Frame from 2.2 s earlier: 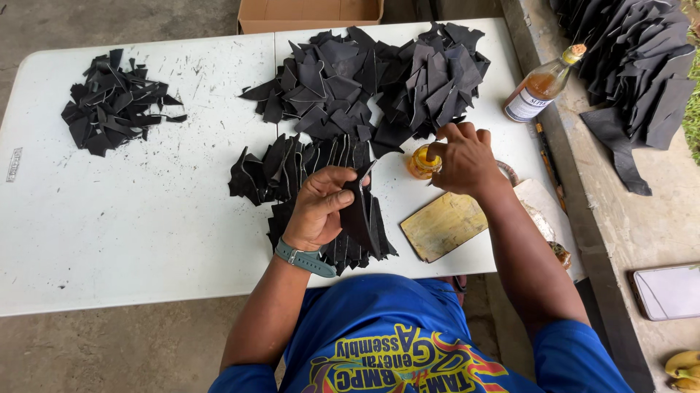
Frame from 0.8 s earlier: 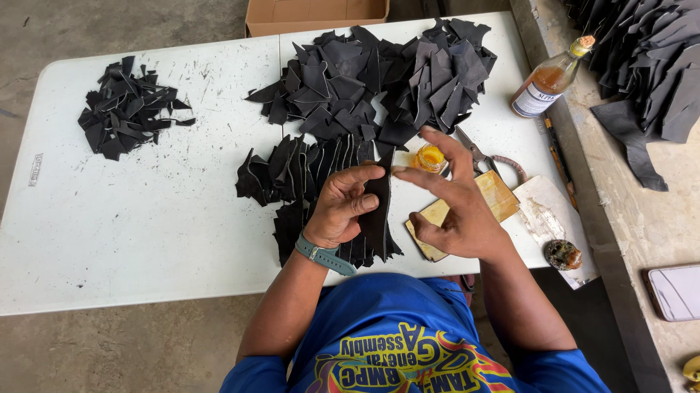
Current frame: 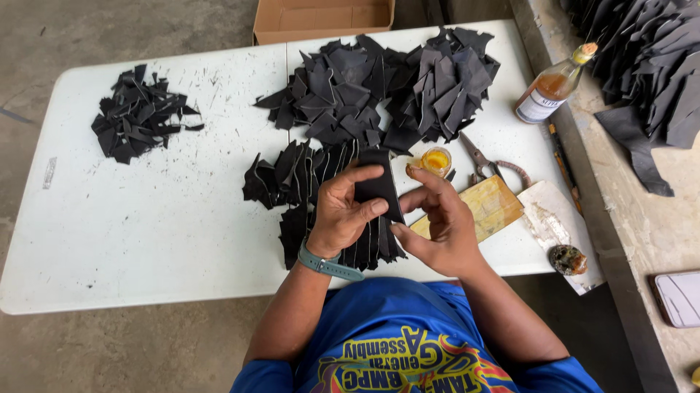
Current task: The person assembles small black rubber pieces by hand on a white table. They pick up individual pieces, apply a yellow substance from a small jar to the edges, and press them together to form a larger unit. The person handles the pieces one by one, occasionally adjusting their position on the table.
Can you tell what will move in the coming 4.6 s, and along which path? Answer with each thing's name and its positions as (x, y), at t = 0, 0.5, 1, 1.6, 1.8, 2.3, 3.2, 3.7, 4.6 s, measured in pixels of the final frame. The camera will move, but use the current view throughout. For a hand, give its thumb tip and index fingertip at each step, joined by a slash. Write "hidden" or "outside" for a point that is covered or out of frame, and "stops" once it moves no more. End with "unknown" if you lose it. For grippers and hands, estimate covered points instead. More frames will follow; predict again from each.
black four-sided rubber piece: (377, 186) (372, 177) (372, 180) (370, 183) (369, 181) (384, 198) (423, 215) (317, 214) (317, 214)
yellowish rectangular board: (468, 216) (468, 216) (468, 216) (468, 216) (468, 216) (464, 219) (459, 196) (464, 222) (464, 223)
left hand: (382, 205)/(379, 171) (381, 199)/(368, 144) (376, 205)/(368, 144) (368, 207)/(367, 160) (367, 180)/(370, 158) (380, 187)/(371, 174) (413, 197)/(402, 168) (297, 209)/(300, 207) (262, 250)/(265, 241)
right hand: (397, 234)/(411, 171) (410, 241)/(395, 189) (409, 255)/(403, 212) (404, 242)/(388, 201) (418, 259)/(412, 228) (480, 214)/(528, 157) (505, 198)/(537, 161) (515, 215)/(536, 169) (402, 137)/(368, 96)

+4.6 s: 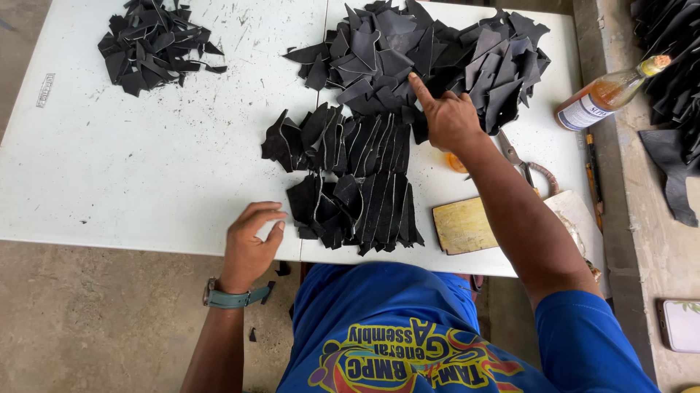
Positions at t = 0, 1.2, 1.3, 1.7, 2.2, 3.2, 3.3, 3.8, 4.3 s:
black tapered rubber piece: hidden (447, 150) (446, 154) (433, 165) (460, 203) (486, 200) (489, 192) (491, 187) (426, 161)
yellowish rectangular board: (481, 223) (481, 223) (481, 223) (481, 223) (481, 223) (522, 206) (524, 203) (527, 215) (553, 251)
left hand: (281, 223)/(286, 214) (421, 155)/(440, 144) (420, 157)/(437, 143) (420, 144)/(418, 133) (452, 228)/(446, 204) (474, 206)/(472, 190) (475, 201)/(467, 178) (475, 194)/(464, 156) (415, 183)/(412, 163)
right hand: (442, 125)/(416, 73) (431, 178)/(473, 92) (431, 183)/(474, 94) (449, 172)/(482, 122) (464, 196)/(498, 131) (551, 210)/(609, 173) (549, 207)/(608, 172) (547, 209)/(597, 166) (478, 185)/(483, 156)

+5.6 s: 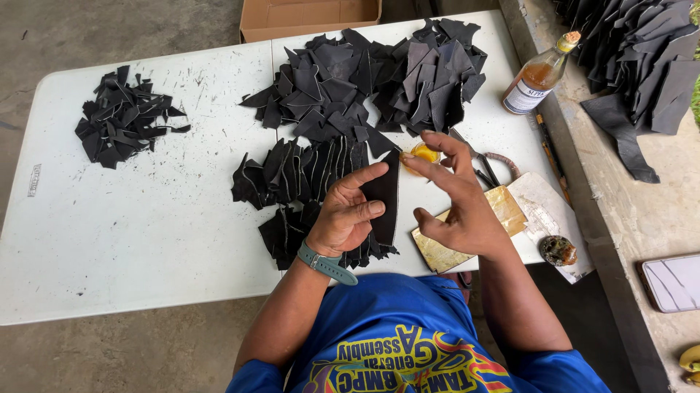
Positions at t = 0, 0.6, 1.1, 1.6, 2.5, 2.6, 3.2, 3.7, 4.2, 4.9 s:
black tapered rubber piece: (383, 199) (380, 200) (376, 196) (370, 183) (363, 177) (367, 180) (369, 191) (374, 200) (377, 207) (351, 181)
left hand: (381, 208)/(385, 166) (376, 207)/(383, 164) (371, 206)/(375, 166) (376, 206)/(373, 170) (370, 210)/(366, 155) (373, 213)/(371, 159) (368, 208)/(372, 171) (365, 217)/(378, 174) (371, 226)/(383, 183) (355, 191)/(330, 142)
right hand: (422, 216)/(407, 161) (421, 221)/(401, 192) (416, 226)/(395, 205) (424, 263)/(398, 193) (404, 257)/(393, 229) (403, 249)/(393, 216) (414, 251)/(402, 216) (411, 227)/(392, 200) (431, 188)/(424, 146) (414, 251)/(410, 211)

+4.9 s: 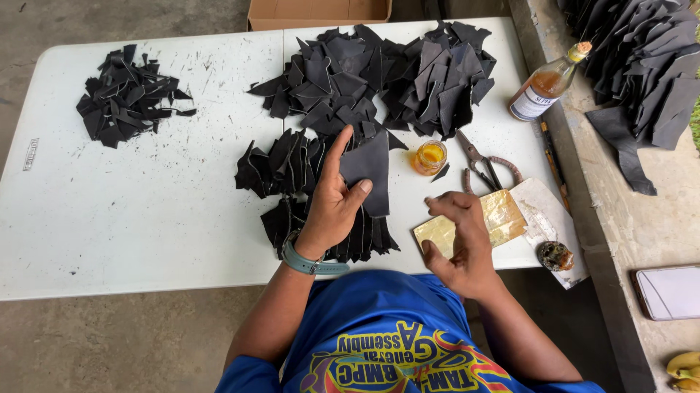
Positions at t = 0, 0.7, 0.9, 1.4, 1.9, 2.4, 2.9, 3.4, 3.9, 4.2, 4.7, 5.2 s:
black tapered rubber piece: (369, 171) (349, 173) (334, 166) (285, 147) (312, 137) (319, 153) stops
black triangular rubber piece: (395, 141) (395, 141) (395, 141) (395, 141) (391, 135) (388, 130) (393, 157) (380, 185) (376, 189) (374, 189) (388, 203) (386, 203)
left hand: (369, 183)/(347, 132) (355, 183)/(323, 130) (337, 174)/(311, 129) (288, 155)/(282, 153) (310, 149)/(312, 146) (309, 176)/(329, 154) (381, 160)/(372, 127) (372, 186)/(376, 174) (370, 191)/(373, 177) (369, 192)/(373, 172) (386, 199)/(393, 168) (383, 199)/(391, 166)
right hand: (424, 246)/(424, 206) (432, 240)/(437, 192) (446, 227)/(467, 173) (425, 180)/(448, 117) (393, 143)/(391, 88) (395, 129)/(423, 71) (406, 157)/(426, 107) (435, 178)/(428, 163) (432, 178)/(433, 157) (434, 174)/(430, 149) (430, 217)/(415, 159) (427, 208)/(411, 155)

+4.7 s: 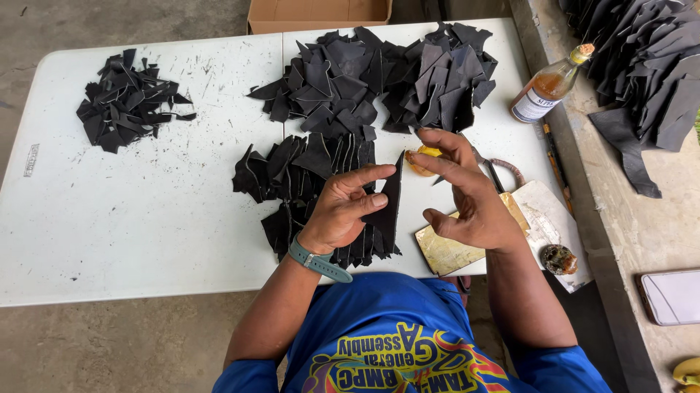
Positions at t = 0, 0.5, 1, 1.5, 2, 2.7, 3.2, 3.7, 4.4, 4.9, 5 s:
black triangular rubber piece: (386, 205) (385, 205) (381, 204) (379, 205) (380, 193) (373, 173) (377, 180) (374, 177) (373, 183) (378, 195) (374, 190)
left hand: (385, 201)/(392, 171) (382, 201)/(389, 169) (377, 199)/(384, 167) (374, 200)/(382, 166) (376, 196)/(377, 172) (378, 192)/(372, 153) (384, 205)/(383, 157) (376, 202)/(376, 154) (371, 202)/(376, 156) (373, 214)/(379, 170) (371, 209)/(376, 167)
right hand: (428, 220)/(413, 162) (426, 210)/(408, 158) (421, 217)/(400, 185) (423, 216)/(398, 198) (417, 246)/(404, 188) (409, 232)/(397, 202) (414, 204)/(400, 207) (407, 237)/(387, 208) (402, 257)/(380, 236) (401, 226)/(387, 191) (398, 244)/(380, 209)

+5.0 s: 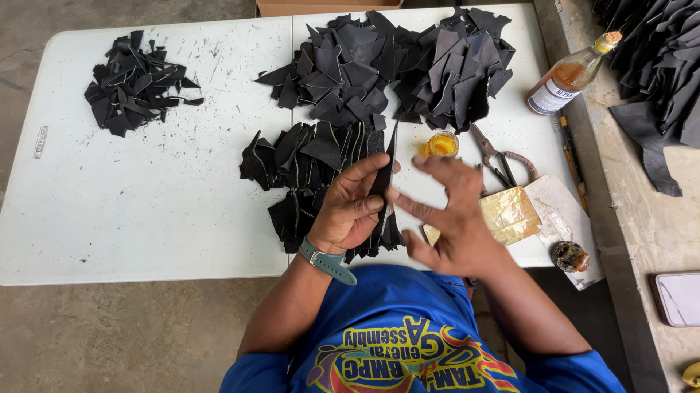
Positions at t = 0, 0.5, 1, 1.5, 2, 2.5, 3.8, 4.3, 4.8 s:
black triangular rubber piece: (383, 181) (382, 175) (387, 190) (389, 193) (397, 201) (385, 196) (375, 207) (374, 208) (383, 207)
left hand: (379, 200)/(385, 157) (379, 196)/(383, 153) (379, 211)/(390, 165) (390, 199)/(394, 176) (396, 202)/(399, 179) (377, 212)/(383, 178) (371, 205)/(375, 177) (372, 206)/(375, 177) (381, 207)/(387, 175)
right hand: (406, 237)/(388, 201) (404, 264)/(386, 231) (411, 245)/(390, 218) (426, 233)/(408, 203) (437, 231)/(436, 149) (416, 224)/(388, 211) (447, 167)/(440, 150) (440, 175)/(437, 148) (440, 214)/(422, 162)

